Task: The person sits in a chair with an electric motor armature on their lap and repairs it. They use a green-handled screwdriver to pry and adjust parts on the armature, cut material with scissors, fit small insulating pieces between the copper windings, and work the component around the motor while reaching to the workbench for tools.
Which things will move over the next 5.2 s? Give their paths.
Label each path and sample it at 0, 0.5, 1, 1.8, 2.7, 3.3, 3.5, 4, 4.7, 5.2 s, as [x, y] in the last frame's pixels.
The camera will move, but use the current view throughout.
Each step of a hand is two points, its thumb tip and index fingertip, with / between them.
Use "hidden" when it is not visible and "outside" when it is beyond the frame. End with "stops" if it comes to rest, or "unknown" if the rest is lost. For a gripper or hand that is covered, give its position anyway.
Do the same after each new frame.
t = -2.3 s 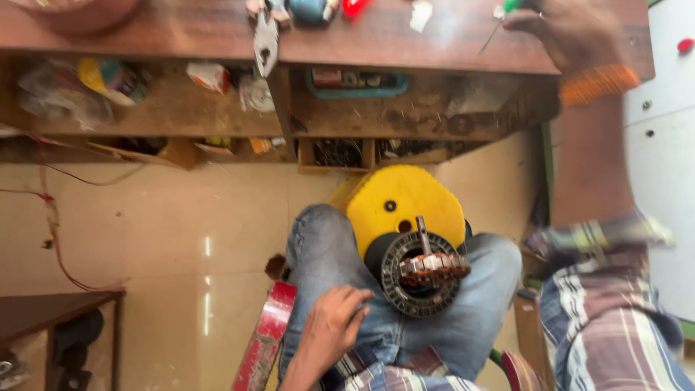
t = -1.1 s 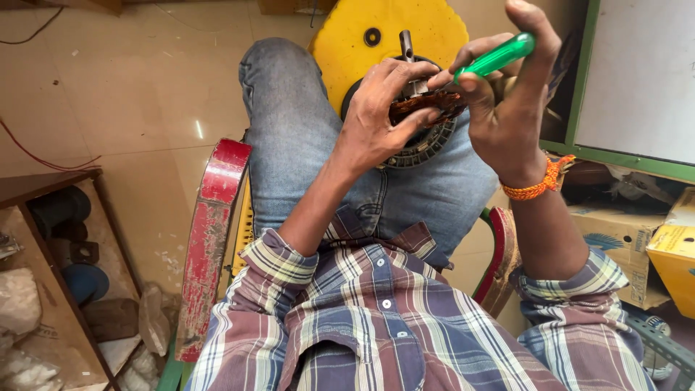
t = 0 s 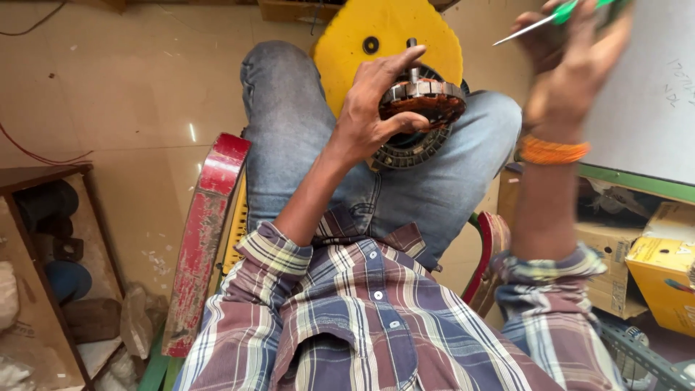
copper-wound motor armature with shaft: [421, 100] [418, 102] [418, 102] [432, 107] [430, 105] [433, 108] stops
green-handled screwdriver: [563, 13] outside outside hidden hidden hidden hidden hidden hidden hidden
left hand: [425, 123]/[412, 53] [304, 82]/[326, 68] [314, 100]/[340, 95] [423, 120]/[431, 82] [430, 123]/[445, 76] [435, 126]/[448, 92] [435, 127]/[449, 91] [439, 126]/[453, 91] [441, 124]/[454, 94] [454, 127]/[458, 80]
right hand: [592, 1]/outside outside outside [463, 114]/[475, 109] [462, 111]/[463, 108] [464, 117]/[468, 111] [463, 116]/[468, 110] [458, 119]/[469, 114] [465, 127]/[460, 120] [471, 117]/[472, 121]

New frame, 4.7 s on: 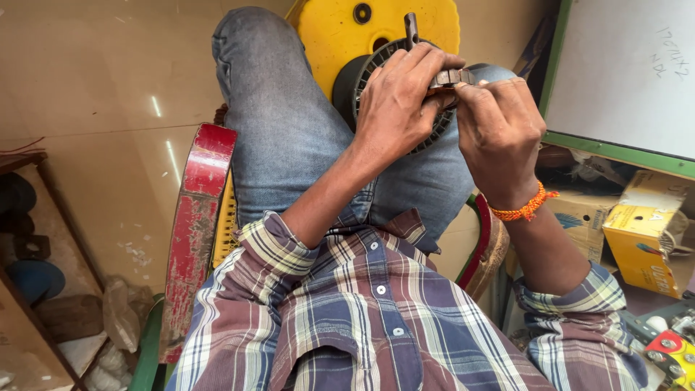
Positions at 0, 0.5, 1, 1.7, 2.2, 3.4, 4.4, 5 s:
copper-wound motor armature with shaft: [441, 81] [444, 82] [443, 80] [451, 74] [448, 74] [449, 70] [413, 110] [414, 122]
small white insulating piece: [462, 86] [465, 84] hidden hidden hidden [469, 73] [427, 123] [422, 138]
left hand: [442, 96]/[457, 62] [456, 99]/[463, 45] [453, 95]/[461, 53] [460, 84]/[460, 48] [460, 85]/[463, 45] [459, 81]/[464, 46] [428, 139]/[416, 69] [423, 142]/[409, 103]
right hand: [469, 98]/[464, 91] [474, 87]/[476, 92] [468, 88]/[470, 89] [489, 80]/[481, 72] [472, 78]/[477, 75] [481, 79]/[475, 75] [426, 130]/[445, 99] [423, 142]/[437, 102]

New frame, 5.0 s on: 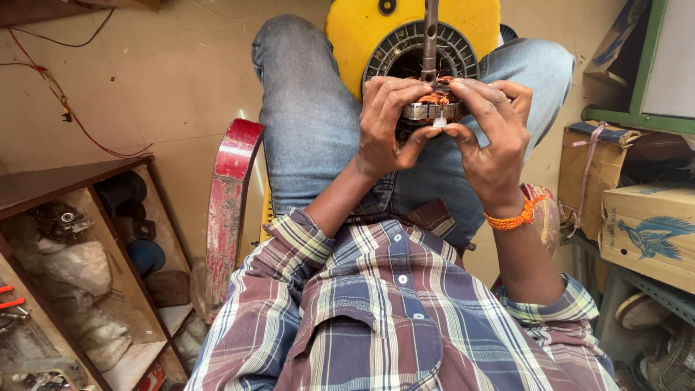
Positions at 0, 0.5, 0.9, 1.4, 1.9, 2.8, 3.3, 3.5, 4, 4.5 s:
copper-wound motor armature with shaft: [431, 106] [429, 108] [435, 102] [435, 109] [437, 94] [430, 50] [440, 57] [441, 56] stops
green-handled screwdriver: hidden hidden hidden hidden hidden outside outside [604, 1] outside [508, 26]
left hand: [442, 127]/[424, 87] [442, 122]/[423, 94] [442, 124]/[423, 85] [443, 133]/[427, 103] [438, 108]/[424, 79] [430, 56]/[418, 9] [421, 72]/[420, 32] [422, 68]/[421, 33] [429, 59]/[425, 22] [446, 60]/[439, 22]
right hand: [439, 126]/[456, 84] [440, 122]/[449, 87] [458, 121]/[469, 75] [458, 127]/[465, 87] [468, 106]/[472, 69] unknown

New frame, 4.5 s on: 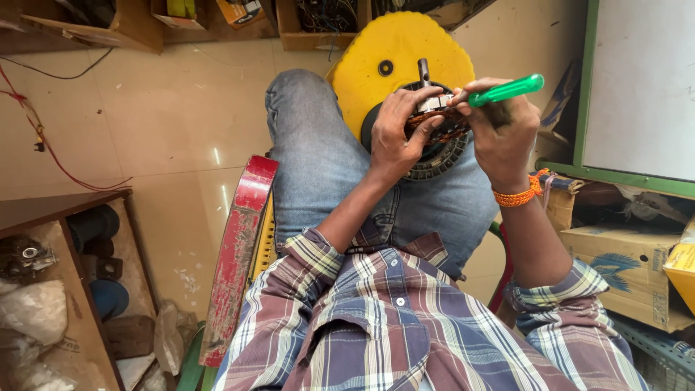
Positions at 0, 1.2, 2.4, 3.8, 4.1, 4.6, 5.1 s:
copper-wound motor armature with shaft: [437, 111] [437, 149] [438, 149] [435, 119] stops
green-handled screwdriver: [489, 96] [532, 132] [504, 132] [507, 86] [497, 75] [503, 141] [529, 108]
left hand: [441, 118]/[437, 89] [450, 169]/[436, 116] [452, 169]/[452, 136] [431, 135]/[436, 97] [432, 134]/[438, 95] [431, 132]/[437, 94] [439, 133]/[452, 86]
right hand: [464, 101]/[471, 84] [505, 140]/[516, 120] [475, 137]/[490, 126] [476, 100]/[485, 80] [474, 97]/[484, 71] [471, 129]/[492, 121] [508, 104]/[527, 78]

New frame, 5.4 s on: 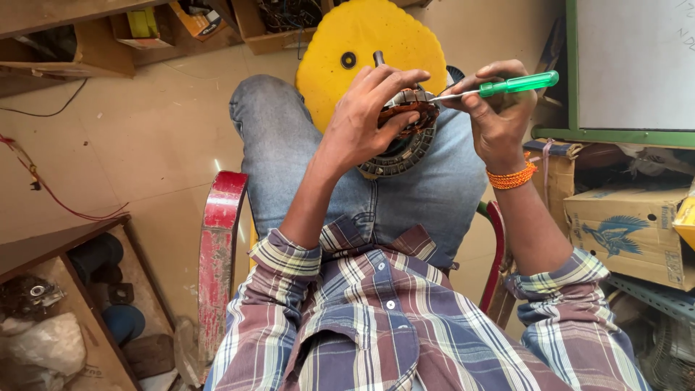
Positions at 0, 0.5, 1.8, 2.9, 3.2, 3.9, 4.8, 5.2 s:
green-handled screwdriver: [497, 88] [500, 85] [463, 136] [454, 105] [447, 107] [471, 73] [444, 110] [451, 106]
left hand: [410, 119]/[422, 74] [411, 123]/[419, 80] [409, 124]/[417, 88] [407, 125]/[414, 88] [405, 123]/[412, 90] [400, 123]/[390, 81] [407, 112]/[398, 84] [408, 112]/[399, 84]
right hand: [466, 92]/[482, 67] [469, 100]/[483, 78] [438, 122]/[456, 117] [430, 111]/[439, 106] [426, 111]/[435, 100] [442, 90]/[453, 77] [430, 106]/[429, 103] [435, 101]/[436, 100]

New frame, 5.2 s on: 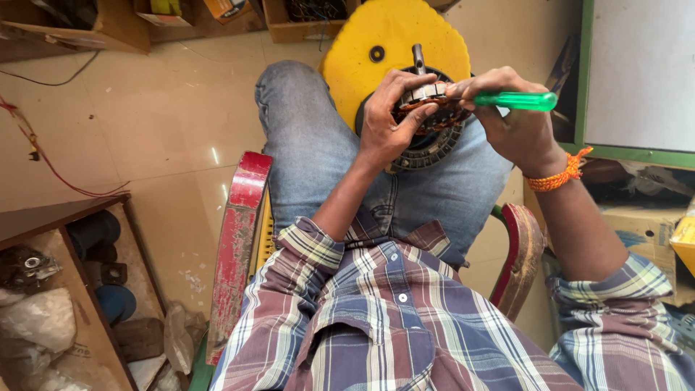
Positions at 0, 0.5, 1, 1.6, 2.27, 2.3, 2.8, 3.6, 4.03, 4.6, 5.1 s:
green-handled screwdriver: [495, 100] [497, 98] outside outside outside outside outside hidden hidden hidden hidden
small white insulating piece: hidden hidden hidden outside outside outside [359, 65] [367, 70] [465, 98] [450, 108] [446, 110]
metal scissors: hidden hidden hidden outside outside outside outside outside [478, 130] [476, 145] [474, 146]
left hand: [436, 108]/[430, 79] [437, 108]/[433, 76] [392, 64]/[398, 49] [348, 41]/[355, 48] [366, 44]/[347, 5] [369, 43]/[352, 5] [356, 73]/[355, 67] [357, 74]/[359, 62] [456, 92]/[459, 86] [443, 99]/[443, 95] [440, 102]/[440, 98]
right hand: [466, 98]/[468, 97] [469, 100]/[475, 94] outside outside outside outside outside outside [451, 210]/[433, 169] [454, 218]/[429, 178] [453, 223]/[426, 179]

